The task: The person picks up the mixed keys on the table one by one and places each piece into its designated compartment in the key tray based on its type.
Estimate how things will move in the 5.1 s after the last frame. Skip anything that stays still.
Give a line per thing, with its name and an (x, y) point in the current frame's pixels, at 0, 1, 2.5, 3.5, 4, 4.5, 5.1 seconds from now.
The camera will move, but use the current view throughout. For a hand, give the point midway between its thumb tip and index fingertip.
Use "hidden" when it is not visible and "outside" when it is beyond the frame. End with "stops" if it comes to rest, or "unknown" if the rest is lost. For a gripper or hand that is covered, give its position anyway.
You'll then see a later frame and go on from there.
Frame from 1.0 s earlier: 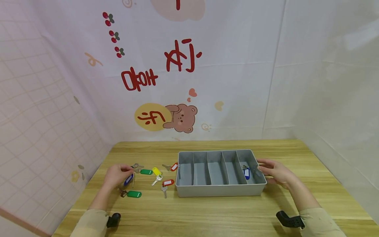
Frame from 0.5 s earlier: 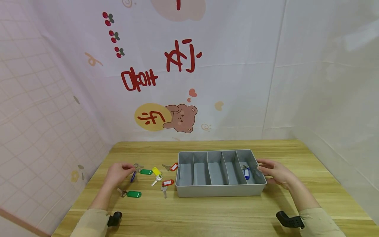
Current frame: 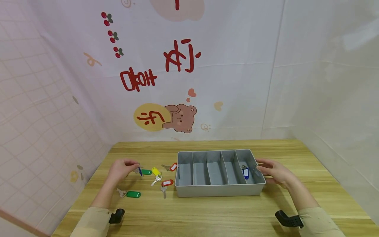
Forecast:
key with blue tag: (140, 170) (154, 168) (185, 166) (211, 169) (224, 170) (233, 170) (242, 169)
left hand: (138, 166) (152, 163) (185, 160) (212, 162) (226, 163) (236, 163) (245, 162)

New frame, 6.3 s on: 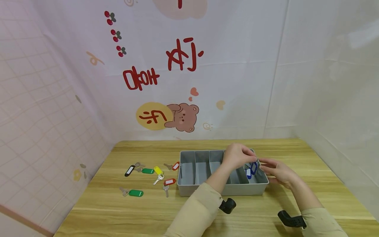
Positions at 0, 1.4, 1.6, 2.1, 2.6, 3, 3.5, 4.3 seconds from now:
left hand: (258, 159) (255, 161) (255, 160) (254, 160) (252, 162) (245, 160) (233, 153) (215, 150)

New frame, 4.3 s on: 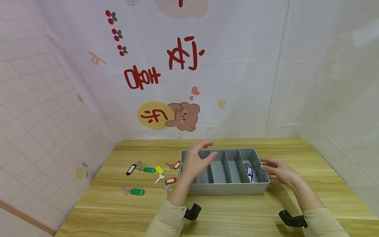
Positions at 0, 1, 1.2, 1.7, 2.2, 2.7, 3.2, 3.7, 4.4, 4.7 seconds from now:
left hand: (216, 149) (196, 154) (190, 153) (178, 153) (175, 158) (174, 162) (173, 165) (173, 168) stops

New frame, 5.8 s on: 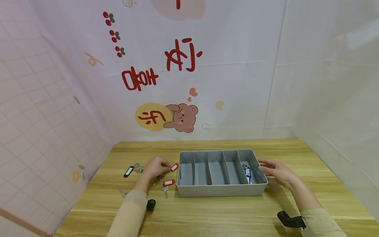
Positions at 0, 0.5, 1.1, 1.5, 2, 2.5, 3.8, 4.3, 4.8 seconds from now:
key with red tag: (174, 167) (173, 166) (171, 164) (168, 162) (170, 157) (172, 151) (192, 150) (206, 156) (216, 157)
left hand: (170, 169) (170, 167) (168, 162) (167, 158) (168, 153) (171, 146) (192, 145) (206, 150) (216, 151)

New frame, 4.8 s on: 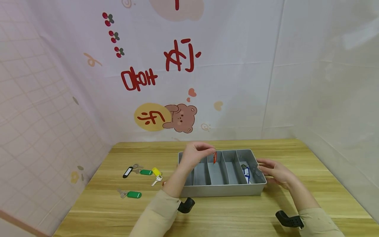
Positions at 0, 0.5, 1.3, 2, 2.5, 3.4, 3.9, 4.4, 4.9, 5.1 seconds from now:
key with red tag: (215, 156) (224, 157) (232, 157) (235, 162) (235, 163) (234, 170) (233, 178) stops
left hand: (215, 150) (225, 150) (234, 151) (238, 156) (239, 157) (236, 162) (236, 160) (236, 159) (232, 163) (230, 165)

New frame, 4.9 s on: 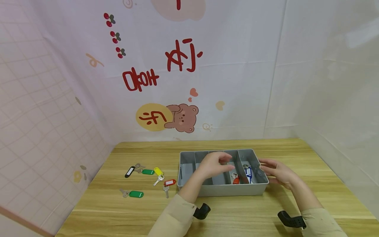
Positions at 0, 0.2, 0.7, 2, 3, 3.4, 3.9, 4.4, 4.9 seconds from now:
left hand: (234, 164) (233, 166) (228, 167) (201, 162) (176, 167) (171, 173) (168, 179) (168, 182) (168, 185)

